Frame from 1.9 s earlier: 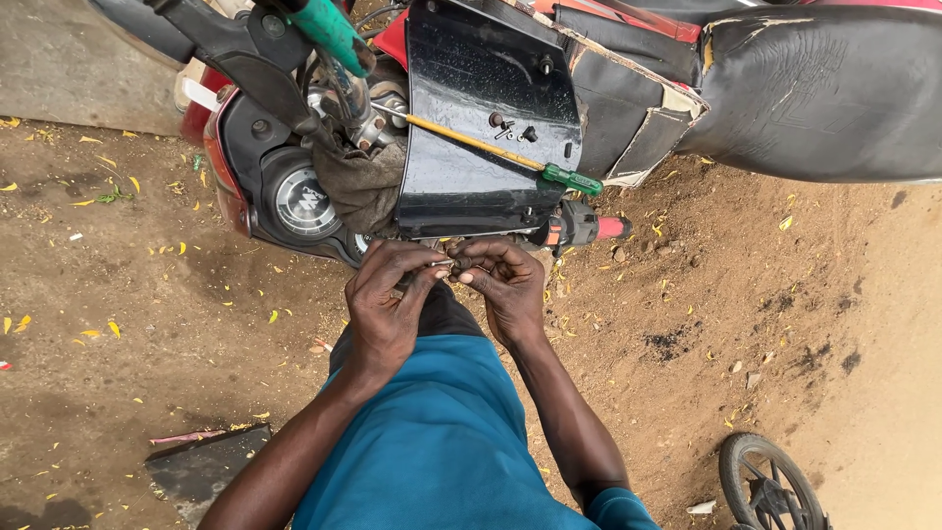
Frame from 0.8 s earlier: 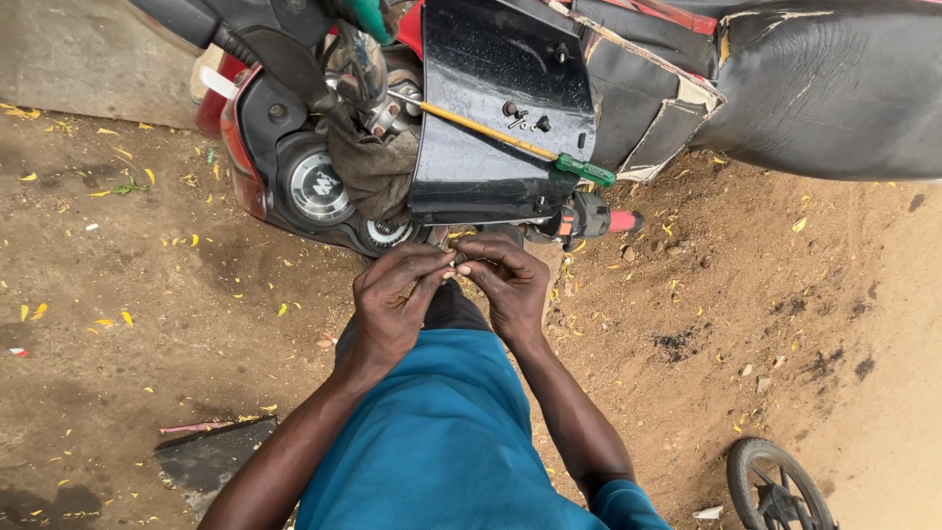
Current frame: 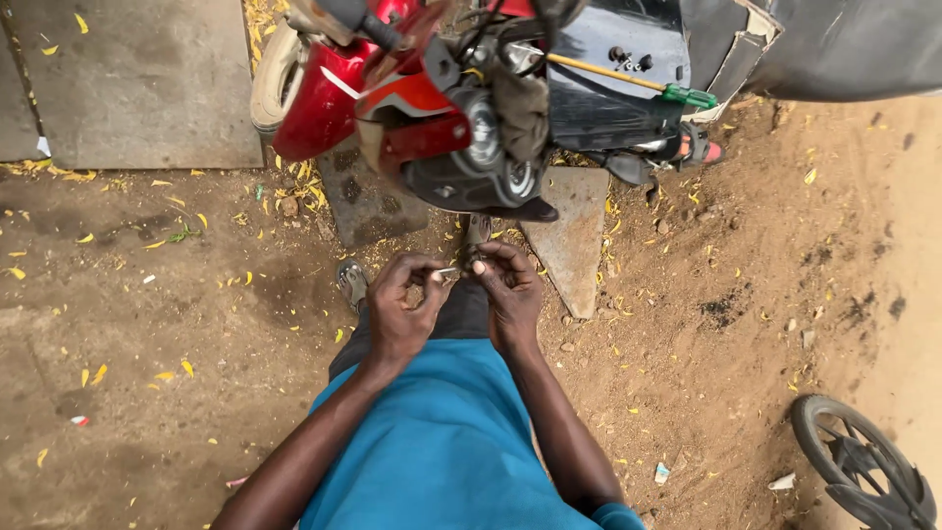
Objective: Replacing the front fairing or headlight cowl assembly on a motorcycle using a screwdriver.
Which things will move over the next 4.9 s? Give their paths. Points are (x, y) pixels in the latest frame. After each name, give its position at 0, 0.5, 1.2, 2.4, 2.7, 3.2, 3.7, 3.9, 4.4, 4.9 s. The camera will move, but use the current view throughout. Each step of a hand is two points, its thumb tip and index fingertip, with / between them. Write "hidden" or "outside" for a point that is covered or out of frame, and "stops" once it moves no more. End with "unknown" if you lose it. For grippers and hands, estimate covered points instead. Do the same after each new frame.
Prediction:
small silver screw: (447, 271) (344, 275) hidden hidden hidden hidden hidden hidden hidden hidden
small dark washer: (474, 259) (440, 222) (414, 199) (417, 168) (412, 166) (413, 167) hidden hidden hidden hidden
left hand: (434, 274)/(438, 265) (335, 271)/(345, 268) (369, 178)/(384, 158) (377, 166)/(396, 137) (378, 167)/(396, 138) (375, 166)/(397, 137) (375, 170)/(399, 141) (370, 169)/(398, 141) (368, 166)/(394, 138) (372, 180)/(396, 142)
right hand: (475, 266)/(480, 247) (445, 228)/(441, 222) (419, 203)/(420, 195) (419, 176)/(422, 171) stops

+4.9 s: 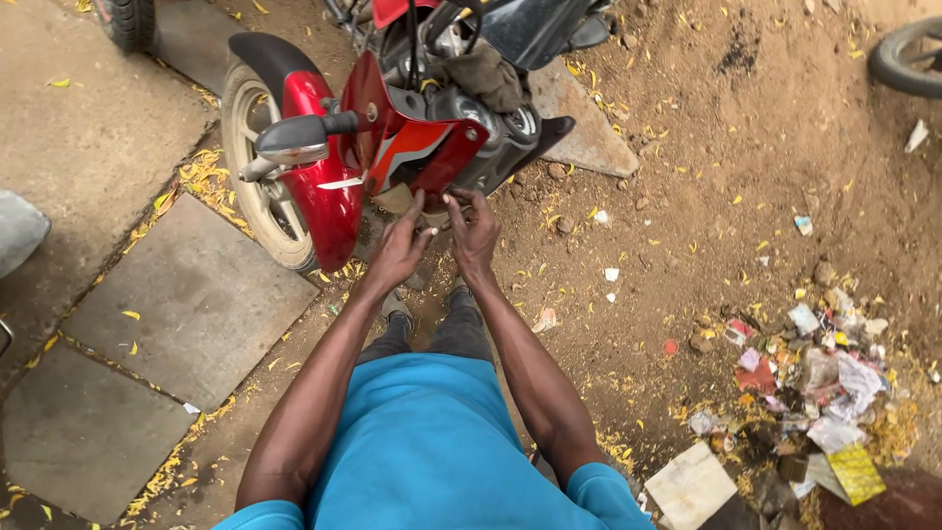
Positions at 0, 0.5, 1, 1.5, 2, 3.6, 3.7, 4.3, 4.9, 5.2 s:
small dark washer: hidden (479, 203) (483, 188) (531, 214) (564, 182) hidden hidden hidden (549, 214) hidden
left hand: (431, 231)/(418, 191) (414, 229)/(413, 207) (379, 228)/(383, 222) (395, 198)/(401, 193) (373, 123)/(369, 107) unknown
right hand: (450, 196)/(454, 192) (481, 199)/(485, 196) (488, 188)/(493, 185) (537, 215)/(531, 204) (570, 180)/(561, 173) (500, 140)/(489, 137) (500, 139)/(490, 136) (526, 136)/(513, 135) (555, 214)/(551, 211) (546, 197)/(539, 196)

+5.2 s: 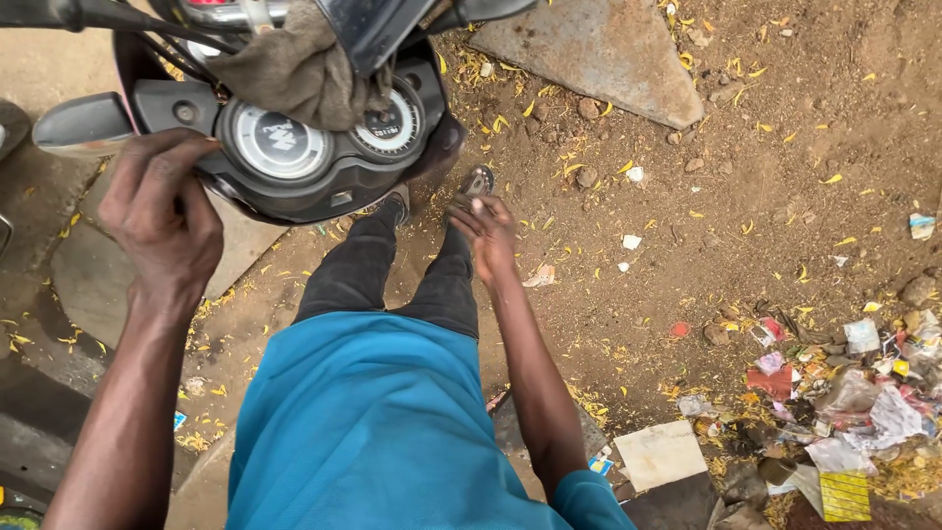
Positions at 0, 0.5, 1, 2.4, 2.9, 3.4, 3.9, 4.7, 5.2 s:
small dark washer: hidden hidden hidden hidden hidden hidden hidden (550, 132) (575, 148)
left hand: (178, 164)/(207, 142) (369, 183)/(376, 171) (389, 214)/(383, 199) (400, 225)/(383, 184) (424, 240)/(409, 217) (436, 180)/(458, 190) (428, 147)/(442, 143) (416, 158)/(436, 151) (406, 172)/(415, 161)
right hand: (476, 201)/(472, 197) (396, 191)/(392, 183) (390, 173)/(383, 167) (461, 168)/(444, 157) (457, 156)/(439, 157) (442, 162)/(418, 161) (451, 154)/(437, 147) (564, 127)/(554, 123) (580, 144)/(576, 143)

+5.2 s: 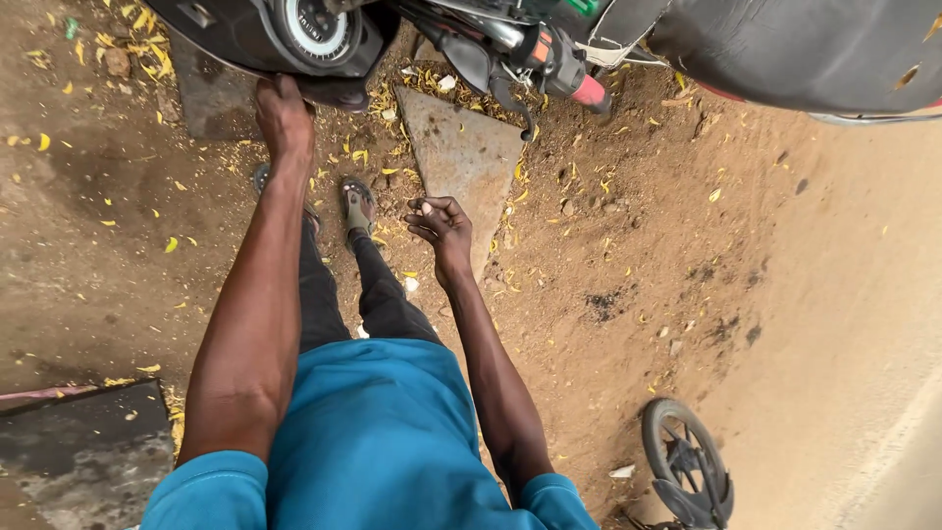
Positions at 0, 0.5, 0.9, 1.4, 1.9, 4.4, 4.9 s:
screwdriver with green handle and yellow shaft: (580, 4) (580, 4) (580, 4) outside outside (393, 79) (401, 88)
left hand: (280, 82)/(297, 86) (302, 121)/(337, 141) (316, 133)/(349, 155) (290, 168)/(306, 183) (299, 156)/(289, 145) (240, 99)/(215, 95) unknown
right hand: (426, 207)/(425, 203) (376, 192)/(374, 184) (439, 88)/(435, 79) outside (599, 61)/(602, 58) (412, 163)/(408, 146) (414, 161)/(411, 145)

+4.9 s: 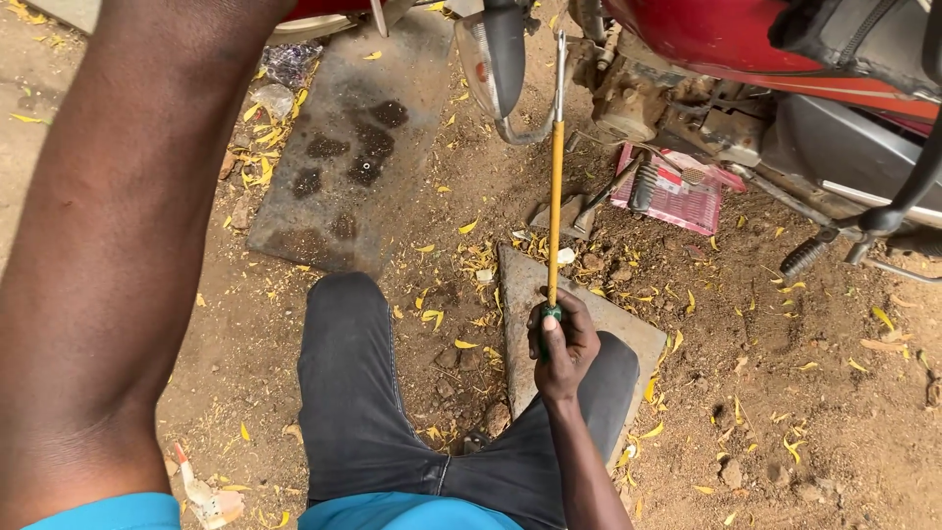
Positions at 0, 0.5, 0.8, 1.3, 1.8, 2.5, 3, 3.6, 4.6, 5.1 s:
screwdriver with green handle and yellow shaft: (556, 199) outside outside hidden hidden hidden hidden hidden hidden hidden
right hand: (551, 319)/(550, 292) outside outside unknown

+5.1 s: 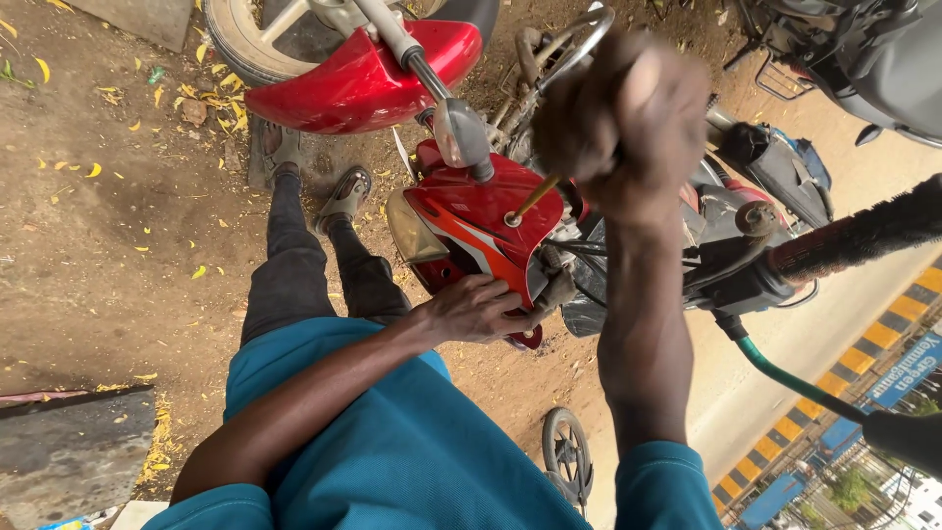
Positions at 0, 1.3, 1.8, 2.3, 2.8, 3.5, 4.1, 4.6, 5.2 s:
screwdriver with green handle and yellow shaft: (553, 180) (591, 176) (601, 171) (598, 187) (599, 170) (588, 173) (590, 200) (570, 187) (583, 187)
left hand: (516, 315)/(544, 317) (577, 176)/(579, 162) (589, 179)/(589, 165) (592, 193)/(587, 166) (614, 174)/(622, 155) (586, 168)/(592, 148) (606, 184)/(609, 157) (597, 188)/(580, 163) (617, 196)/(607, 157)
right hand: (654, 81)/(608, 137) (719, 73)/(643, 134) (726, 99)/(641, 135) (750, 94)/(683, 155) (709, 60)/(662, 82) (715, 61)/(674, 53) (723, 58)/(664, 90) (678, 60)/(626, 89) (691, 65)/(653, 79)

